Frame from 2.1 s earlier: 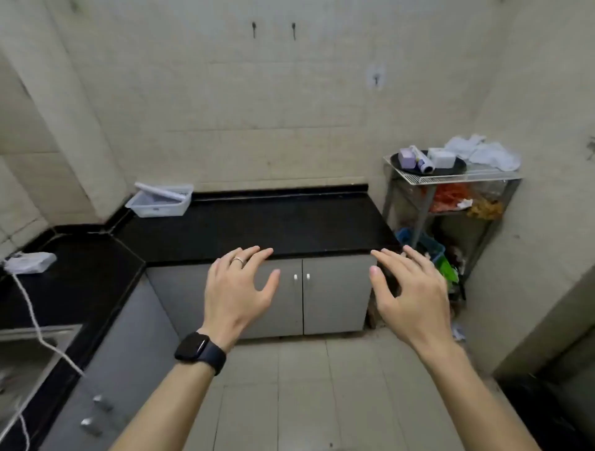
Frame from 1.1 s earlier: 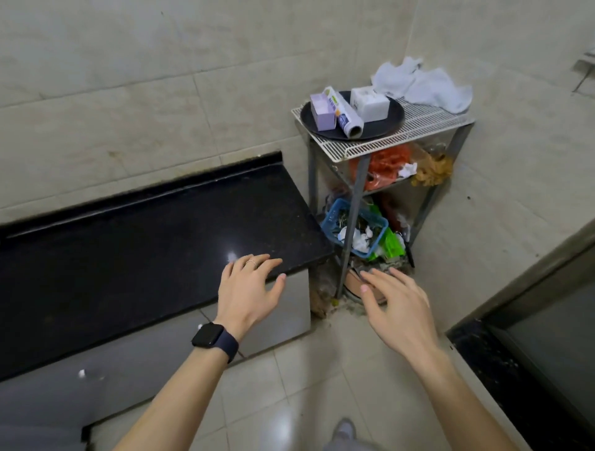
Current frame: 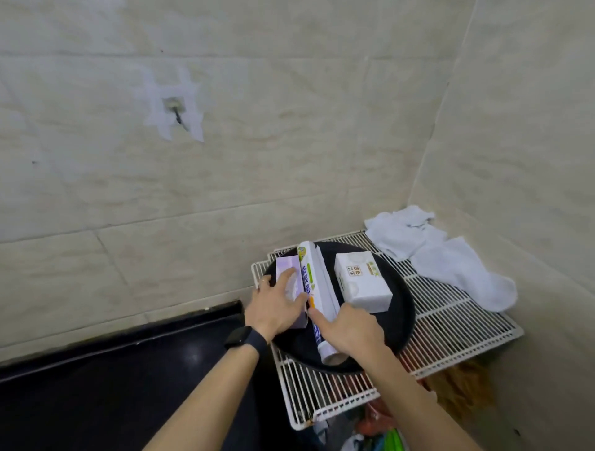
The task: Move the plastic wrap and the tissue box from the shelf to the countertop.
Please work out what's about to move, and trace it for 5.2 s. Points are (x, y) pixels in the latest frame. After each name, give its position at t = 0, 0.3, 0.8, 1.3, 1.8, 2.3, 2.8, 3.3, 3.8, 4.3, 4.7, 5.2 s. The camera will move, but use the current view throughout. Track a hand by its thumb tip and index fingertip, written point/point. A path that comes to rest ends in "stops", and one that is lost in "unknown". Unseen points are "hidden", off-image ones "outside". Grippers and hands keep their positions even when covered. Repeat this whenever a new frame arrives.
purple cardboard box: (290, 286) (290, 290) (180, 371) outside outside outside stops
printed plastic wrap package: (318, 298) (322, 300) (286, 323) outside outside outside outside stops
white tissue pack: (363, 281) (363, 281) (363, 281) (363, 281) (363, 281) (363, 281) (363, 281) (356, 277) (359, 279) (186, 364) outside outside
left hand: (306, 294)/(292, 271) (299, 296)/(290, 271) (188, 376)/(169, 351) outside outside outside (93, 450)/(98, 412) (304, 320)/(298, 290) (314, 324)/(308, 298) (85, 424)/(93, 392) outside outside
right hand: (309, 308)/(339, 319) (315, 314)/(335, 317) (295, 352)/(286, 353) outside outside outside (128, 444)/(134, 416) (341, 291)/(366, 266) (344, 301)/(367, 270) (158, 407)/(182, 347) outside outside

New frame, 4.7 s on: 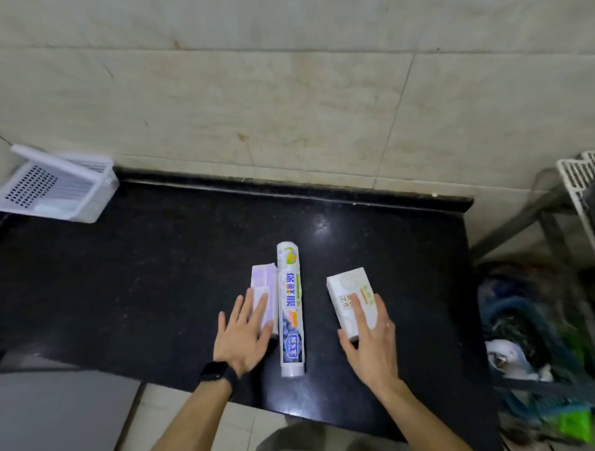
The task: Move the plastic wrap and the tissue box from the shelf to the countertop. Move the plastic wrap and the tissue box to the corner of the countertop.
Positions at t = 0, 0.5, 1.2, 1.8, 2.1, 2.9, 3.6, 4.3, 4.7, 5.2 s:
purple cardboard box: (265, 296) (265, 296) (169, 359) (11, 448) outside outside outside outside outside outside
printed plastic wrap package: (290, 309) (290, 309) (293, 297) (139, 370) outside outside (16, 256) stops
left hand: (269, 320)/(262, 290) (275, 320)/(263, 296) (187, 385)/(155, 362) outside outside outside outside outside (25, 266)/(20, 237) (196, 357)/(213, 327)
right hand: (340, 335)/(358, 296) (325, 315)/(351, 294) (272, 332)/(306, 296) (147, 412)/(136, 352) outside outside outside outside/(1, 235) (10, 275)/(33, 251) (213, 400)/(236, 374)

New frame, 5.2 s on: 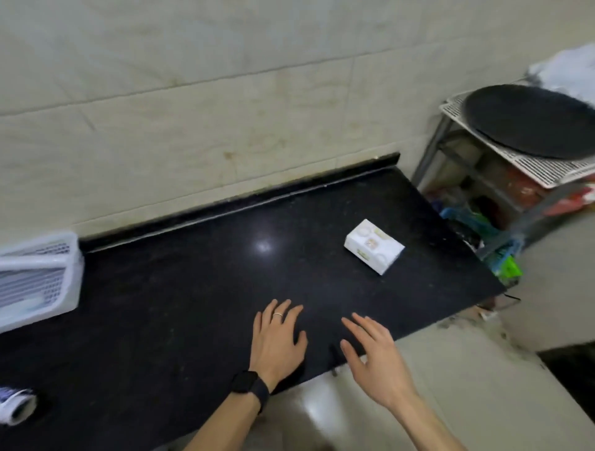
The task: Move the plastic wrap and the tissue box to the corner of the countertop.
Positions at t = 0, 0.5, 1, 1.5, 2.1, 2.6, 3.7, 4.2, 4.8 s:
white tissue pack: (374, 246) (374, 246) (369, 242) (342, 260) (131, 425) outside outside outside outside
left hand: (304, 328)/(300, 301) (340, 273)/(331, 255) (337, 284)/(325, 265) (303, 292)/(284, 279) outside outside outside outside outside
right hand: (343, 342)/(344, 318) (374, 262)/(380, 244) (368, 264)/(368, 236) (348, 274)/(339, 248) (149, 439)/(115, 408) outside outside outside outside

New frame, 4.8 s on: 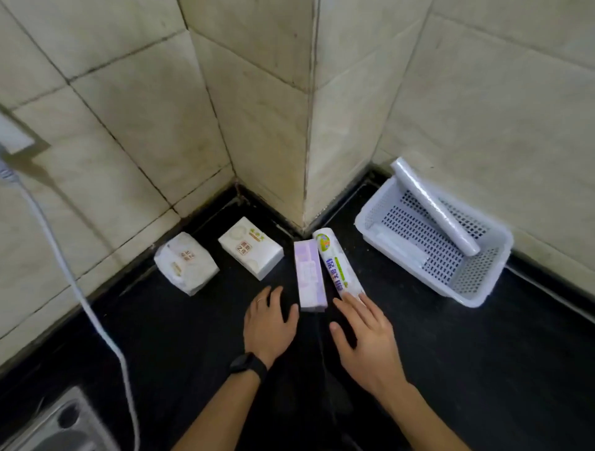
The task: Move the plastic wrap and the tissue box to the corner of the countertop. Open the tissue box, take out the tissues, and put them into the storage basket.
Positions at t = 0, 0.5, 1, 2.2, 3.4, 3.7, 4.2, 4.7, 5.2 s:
purple cardboard box: (310, 275) (307, 288) (434, 392) (465, 423) (493, 399) (497, 410) (494, 399) (504, 398) (502, 396)
left hand: (295, 303)/(279, 285) (324, 312)/(288, 290) (415, 436)/(416, 377) outside/(488, 399) (498, 435)/(527, 383) (487, 437)/(529, 409) (482, 424)/(516, 397) (492, 421)/(527, 401) (494, 421)/(514, 353)
right hand: (336, 324)/(337, 300) (417, 404)/(429, 376) (498, 409)/(484, 379) outside (556, 426)/(532, 419) (554, 420)/(534, 406) (531, 433)/(533, 398) (527, 431)/(546, 393) (527, 431)/(559, 394)

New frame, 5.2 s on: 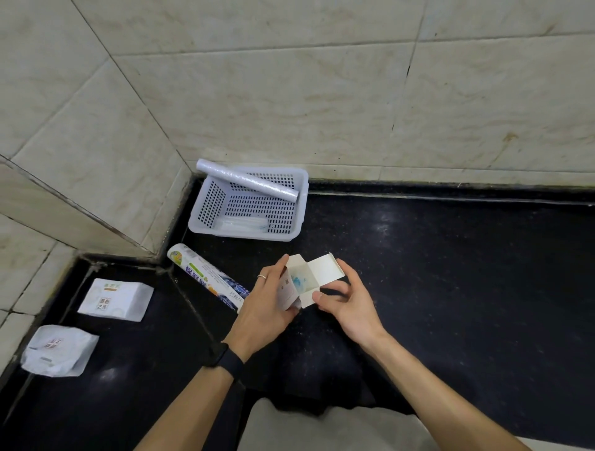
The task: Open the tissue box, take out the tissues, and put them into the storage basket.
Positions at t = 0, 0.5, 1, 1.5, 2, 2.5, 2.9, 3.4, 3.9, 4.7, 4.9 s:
purple cardboard box: (294, 285) (292, 298) (275, 279) (271, 272) (258, 267) (259, 255) (270, 256) (308, 310) (312, 315) stops
clear plastic bundle with blue stripe: (299, 282) (292, 288) (291, 277) (300, 279) (308, 281) (314, 273) (333, 271) (402, 279) (356, 279) (240, 229) (238, 219)
left hand: (300, 304)/(285, 252) (304, 306)/(284, 266) (290, 299)/(282, 256) (291, 302)/(288, 257) (282, 297)/(282, 257) (282, 284)/(288, 250) (294, 286)/(299, 249) (334, 316)/(338, 283) (328, 262)/(324, 258) (225, 226)/(222, 213) (226, 213)/(221, 200)
right hand: (314, 296)/(335, 260) (312, 298)/(333, 263) (300, 281)/(306, 275) (294, 271)/(300, 292) (323, 283)/(330, 277) (317, 281)/(325, 266) (347, 277)/(350, 270) (418, 293)/(422, 289) (375, 290)/(375, 282) (248, 231)/(253, 195) (245, 216)/(235, 201)

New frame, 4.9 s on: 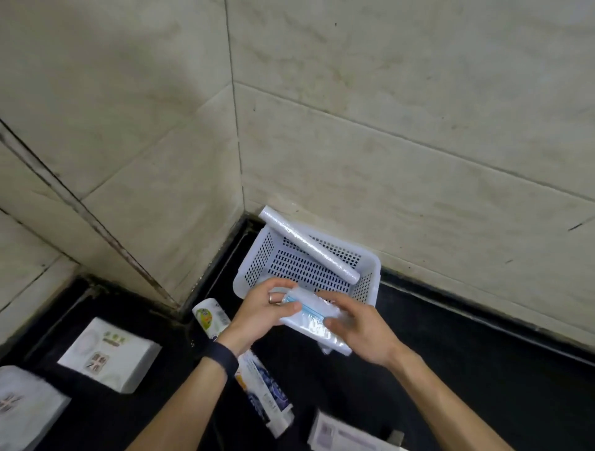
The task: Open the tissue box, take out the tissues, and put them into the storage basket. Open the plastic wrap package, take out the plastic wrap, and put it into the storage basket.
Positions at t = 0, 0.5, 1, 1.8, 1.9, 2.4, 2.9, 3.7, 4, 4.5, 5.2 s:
printed plastic wrap package: (246, 369) (246, 369) (246, 369) (245, 365) (244, 365) (242, 371) (278, 389) (274, 425) (241, 422) (223, 448) (265, 416)
clear plastic bundle with blue stripe: (314, 318) (318, 290) (308, 304) (319, 307) stops
thick white plastic wrap roll: hidden hidden hidden hidden hidden hidden (345, 371) (393, 412) (403, 401) (398, 368) (286, 248)
left hand: (302, 306)/(299, 286) (266, 286)/(251, 257) (265, 290)/(256, 261) (235, 380)/(248, 344) (235, 408)/(262, 368) (239, 409)/(257, 382) (302, 417)/(298, 361) (321, 448)/(321, 393) (282, 444)/(281, 398) (293, 446)/(258, 371) (235, 222)/(234, 225)
right hand: (326, 319)/(317, 294) (326, 289)/(318, 275) (315, 307)/(312, 291) (323, 355)/(328, 324) (323, 361)/(330, 326) (324, 364)/(330, 328) (388, 415)/(372, 368) (445, 411)/(423, 391) (433, 391)/(419, 383) (446, 370)/(428, 372) (354, 303)/(380, 296)

